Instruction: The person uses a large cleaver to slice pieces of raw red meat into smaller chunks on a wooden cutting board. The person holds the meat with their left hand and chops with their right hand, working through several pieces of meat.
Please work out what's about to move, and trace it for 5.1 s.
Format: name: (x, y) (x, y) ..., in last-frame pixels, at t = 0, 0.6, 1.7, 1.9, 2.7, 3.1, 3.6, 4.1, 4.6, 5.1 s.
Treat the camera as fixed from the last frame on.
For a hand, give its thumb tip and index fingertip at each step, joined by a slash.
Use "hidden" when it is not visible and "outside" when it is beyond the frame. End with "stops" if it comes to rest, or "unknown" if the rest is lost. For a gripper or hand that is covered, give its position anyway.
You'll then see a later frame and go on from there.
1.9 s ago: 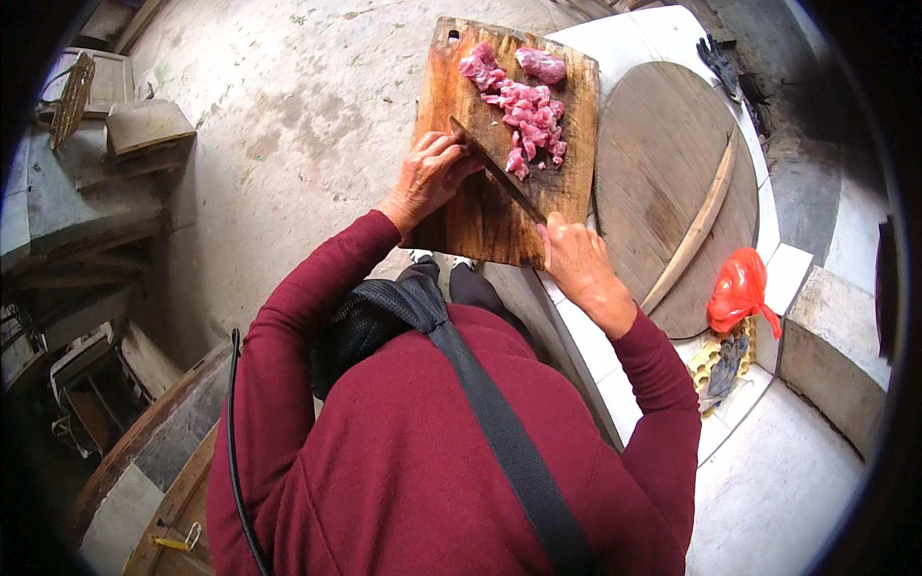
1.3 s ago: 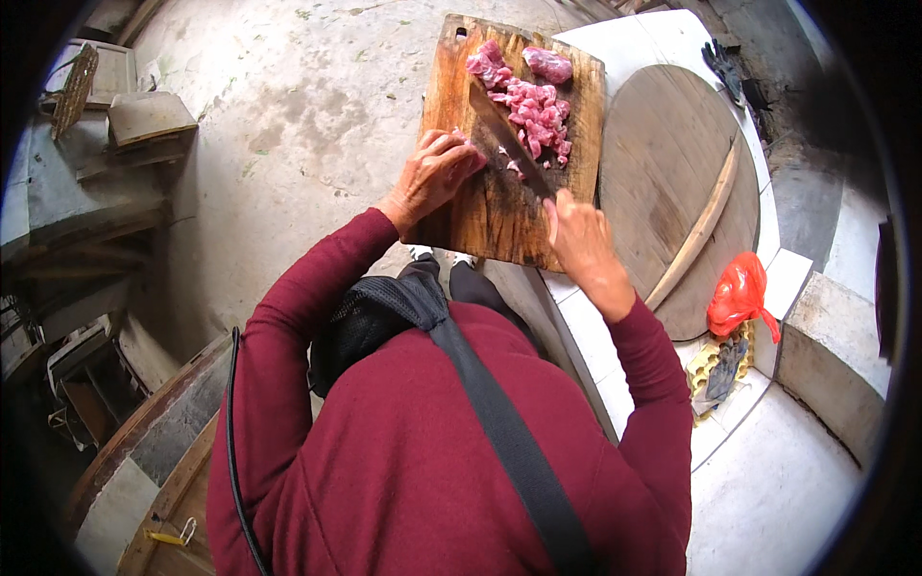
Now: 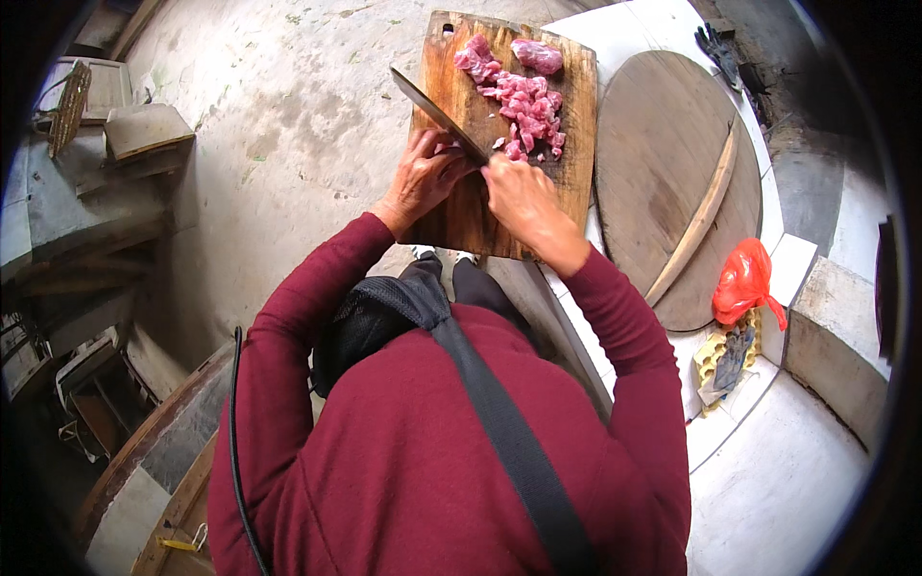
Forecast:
large cleaver: (445, 120) (437, 123) (490, 138) (455, 99) (453, 101) (507, 167) (491, 137) (464, 120) (505, 166) (485, 133)
small piece of raw meat: (458, 150) (461, 150) (476, 146) (480, 146) (473, 145) (472, 146) (469, 149) (467, 145) (473, 153) (474, 156)
left hand: (466, 163)/(465, 150) (463, 170)/(465, 154) (479, 158)/(488, 146) (480, 163)/(490, 148) (477, 163)/(482, 151) (474, 159)/(473, 150) (468, 166)/(478, 156) (475, 166)/(481, 154) (476, 163)/(480, 159) (465, 169)/(471, 167)
right hand: (494, 180)/(497, 174) (492, 189)/(490, 180) (528, 202)/(536, 196) (505, 166)/(505, 160) (498, 162)/(503, 156) (545, 223)/(561, 230) (531, 180)/(540, 184) (508, 183)/(508, 177) (542, 222)/(558, 231) (522, 178)/(533, 186)

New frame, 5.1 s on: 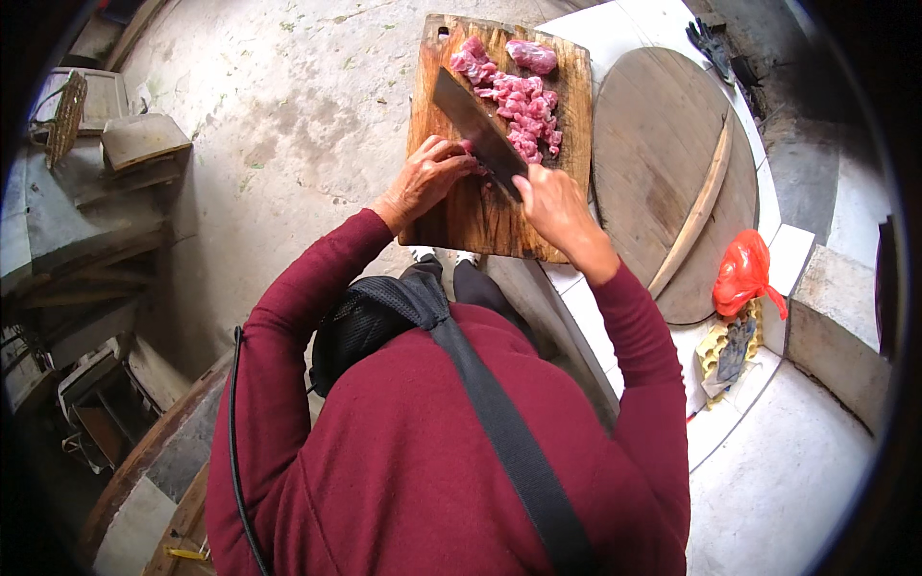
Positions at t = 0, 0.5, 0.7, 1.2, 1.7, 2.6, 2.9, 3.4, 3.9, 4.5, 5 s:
large cleaver: (483, 134) (468, 118) (477, 118) (454, 120) (494, 173) (476, 153) (516, 149) (542, 178) (538, 154) (512, 163) (464, 114)
ragged piece of raw meat: (473, 60) (473, 60) (473, 60) (473, 60) (473, 60) (473, 60) (473, 60) (482, 66) (462, 87) (480, 148) (480, 150)
left hand: (464, 171)/(470, 168) (468, 168)/(476, 164) (459, 170)/(472, 164) (460, 171)/(473, 167) (461, 175)/(465, 170) (453, 175)/(458, 173) (459, 152)/(468, 146) (483, 74)/(497, 54) (467, 91)/(462, 88) (472, 162)/(476, 139) (476, 161)/(477, 150)
right hand: (521, 177)/(531, 185) (502, 172)/(512, 180) (512, 160)/(523, 166) (496, 175)/(504, 178) (533, 223)/(549, 230) (510, 199)/(521, 206) (545, 199)/(557, 210) (568, 231)/(579, 240) (566, 200)/(579, 209) (548, 219)/(563, 227) (511, 186)/(514, 165)

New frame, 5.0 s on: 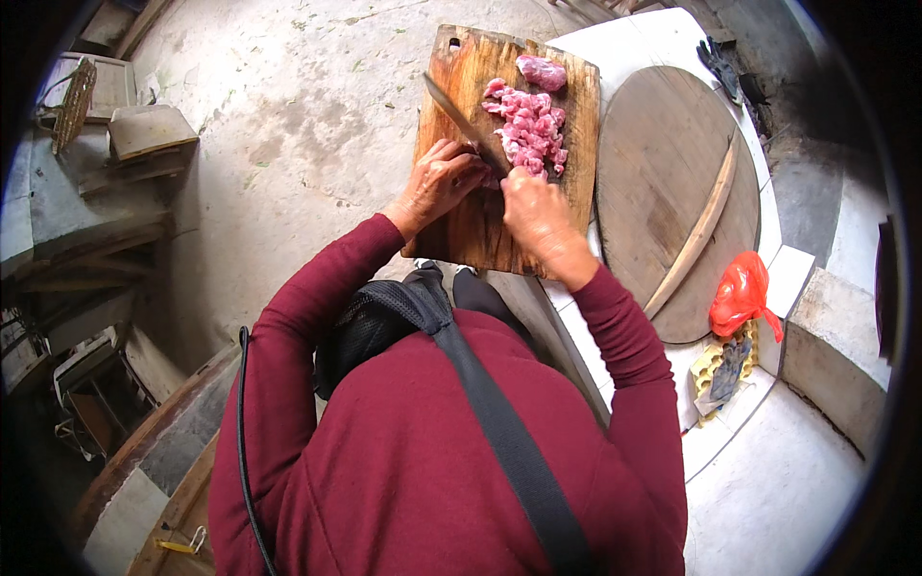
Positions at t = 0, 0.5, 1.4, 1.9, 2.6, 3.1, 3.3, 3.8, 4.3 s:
large cleaver: (468, 128) (490, 162) (457, 131) (493, 172) (495, 182) (496, 162) (491, 183) (490, 165) (448, 134)
ragged piece of raw meat: (483, 166) (475, 165) (476, 171) (470, 171) (467, 174) (469, 169) (463, 175) stops
left hand: (478, 176)/(480, 165) (476, 175)/(473, 164) (470, 181)/(473, 167) (470, 182)/(471, 165) (463, 183)/(465, 171) (462, 179)/(465, 171) (462, 183)/(466, 175) (460, 184)/(464, 176) (460, 188)/(464, 183)
right hand: (512, 202)/(516, 181) (523, 226)/(531, 224) (502, 191)/(503, 188) (526, 229)/(540, 236) (531, 241)/(541, 244) (533, 220)/(546, 224) (531, 240)/(544, 246) (527, 216)/(537, 219) (486, 187)/(496, 194)

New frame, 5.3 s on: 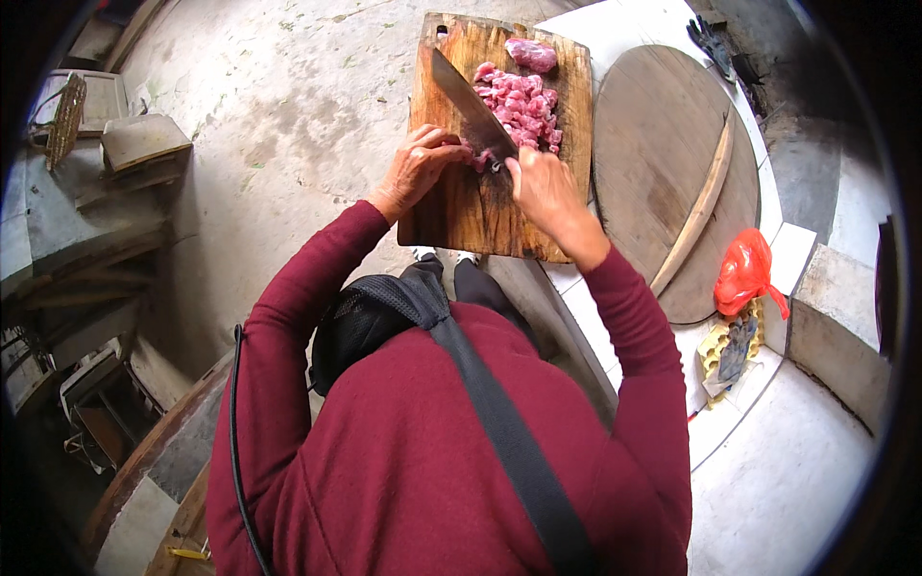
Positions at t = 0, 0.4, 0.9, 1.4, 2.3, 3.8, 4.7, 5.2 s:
large cleaver: (475, 111) (473, 131) (496, 166) (485, 138) (579, 151) (480, 135) (461, 96) (451, 110)
oval lump of raw meat: (532, 53) (532, 53) (532, 53) (532, 53) (530, 57) (473, 132) stops
left hand: (456, 157)/(467, 152) (458, 159)/(465, 159) (457, 162)/(463, 160) (450, 160)/(460, 157) (526, 60)/(530, 40) (468, 151)/(475, 132) stops
right hand: (513, 162)/(522, 164) (506, 180)/(517, 184) (531, 215)/(547, 224) (519, 189)/(534, 196) (590, 211)/(597, 232) (536, 186)/(539, 185) (513, 160)/(510, 138) (506, 180)/(504, 154)

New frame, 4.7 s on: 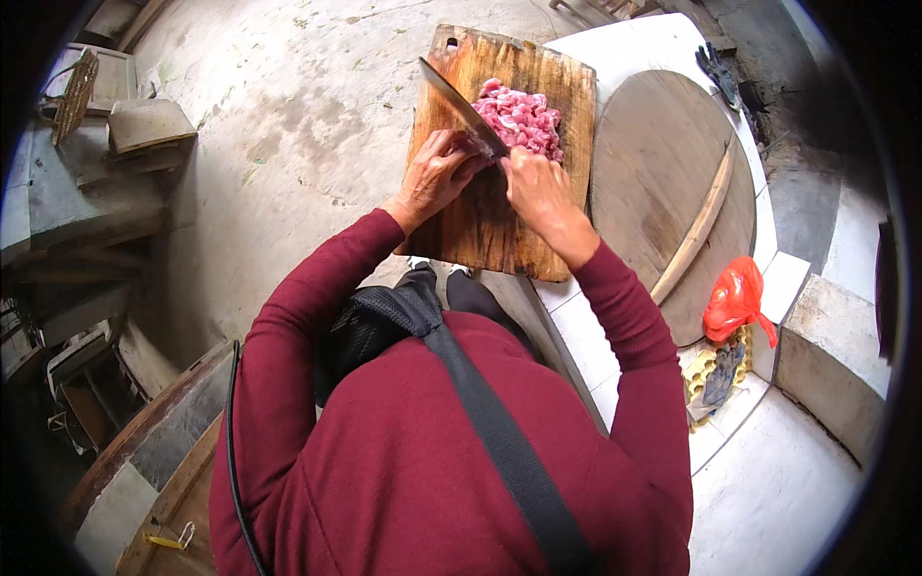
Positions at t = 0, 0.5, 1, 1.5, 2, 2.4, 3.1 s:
large cleaver: (467, 111) (457, 124) (498, 169) (502, 158) (447, 120) (483, 168) (488, 177)
oval lump of raw meat: (477, 147) (474, 151) (469, 157) (473, 153) (461, 158) (461, 163) (457, 169)
left hand: (477, 163)/(479, 149) (475, 165)/(475, 153) (475, 164)/(470, 156) (475, 167)/(468, 155) (467, 171)/(467, 158) (467, 174)/(463, 164) (463, 174)/(459, 163)
right hand: (513, 177)/(512, 156) (505, 197)/(504, 172) (541, 240)/(545, 231) (541, 214)/(553, 223) (497, 186)/(496, 171) (521, 235)/(527, 222) (525, 235)/(540, 239)

